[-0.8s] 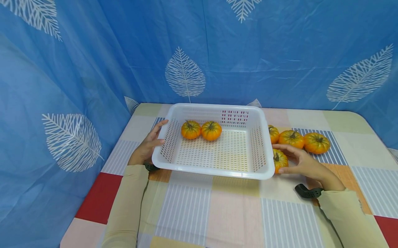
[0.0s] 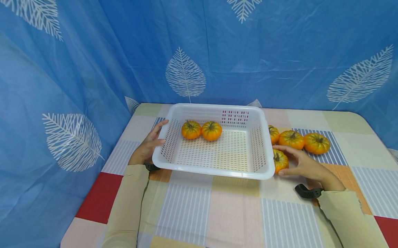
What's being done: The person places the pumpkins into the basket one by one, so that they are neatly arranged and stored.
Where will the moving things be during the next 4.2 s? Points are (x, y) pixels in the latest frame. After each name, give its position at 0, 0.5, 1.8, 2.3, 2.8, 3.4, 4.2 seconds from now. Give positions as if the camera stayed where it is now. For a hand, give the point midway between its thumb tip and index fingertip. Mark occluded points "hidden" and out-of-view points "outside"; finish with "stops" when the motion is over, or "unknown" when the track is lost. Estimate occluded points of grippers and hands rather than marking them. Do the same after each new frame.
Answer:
small orange pumpkin: (279, 161) (281, 160) (293, 146) (286, 141) (276, 135) (262, 128) (247, 123)
right hand: (277, 161) (281, 159) (297, 146) (290, 141) (278, 135) (264, 127) (249, 122)

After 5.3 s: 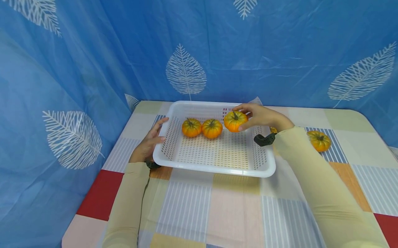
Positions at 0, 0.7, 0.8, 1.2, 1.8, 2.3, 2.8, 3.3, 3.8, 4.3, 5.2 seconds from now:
small orange pumpkin: (236, 121) (233, 126) (233, 127) (233, 130) stops
right hand: (237, 120) (234, 125) (235, 126) (235, 129) (234, 129) (236, 127) (238, 123) (241, 123) (247, 125) (257, 125) (276, 131)

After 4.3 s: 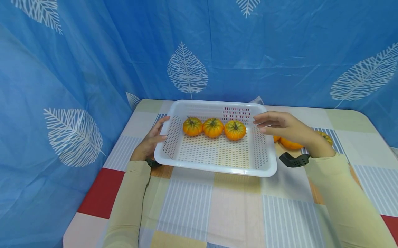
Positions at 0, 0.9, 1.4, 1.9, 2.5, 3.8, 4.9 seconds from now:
right hand: (259, 125) (279, 131) (298, 126) (314, 122) (330, 123) (326, 138) (330, 137)

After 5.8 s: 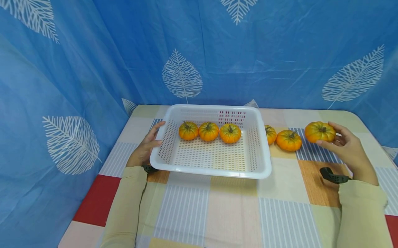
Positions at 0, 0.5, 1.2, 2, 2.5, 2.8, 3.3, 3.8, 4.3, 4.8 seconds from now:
small orange pumpkin: (320, 132) (314, 129) (296, 130) (274, 133) (261, 133) (253, 133) (237, 133) (223, 137) (210, 138) (201, 139)
right hand: (326, 130) (320, 127) (303, 129) (280, 133) (267, 134) (258, 133) (241, 133) (226, 136) (213, 137) (204, 137)

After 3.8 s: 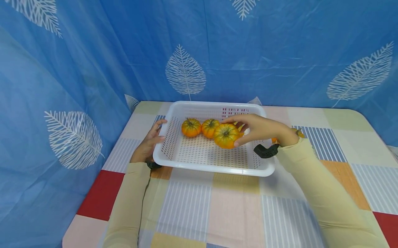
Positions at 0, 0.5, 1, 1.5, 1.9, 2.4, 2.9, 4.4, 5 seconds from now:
small orange pumpkin: (226, 135) (213, 136) (205, 136) (197, 139) (195, 141) (191, 144) (188, 146) (185, 145) (185, 145)
right hand: (229, 133) (216, 134) (207, 134) (200, 136) (197, 138) (193, 142) (191, 144) (191, 137) (194, 129)

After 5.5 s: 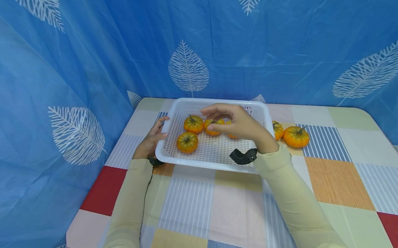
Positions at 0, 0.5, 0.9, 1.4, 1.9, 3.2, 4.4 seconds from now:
right hand: (208, 121) (223, 121) (240, 122) (256, 125) (270, 127) (295, 119) (305, 124)

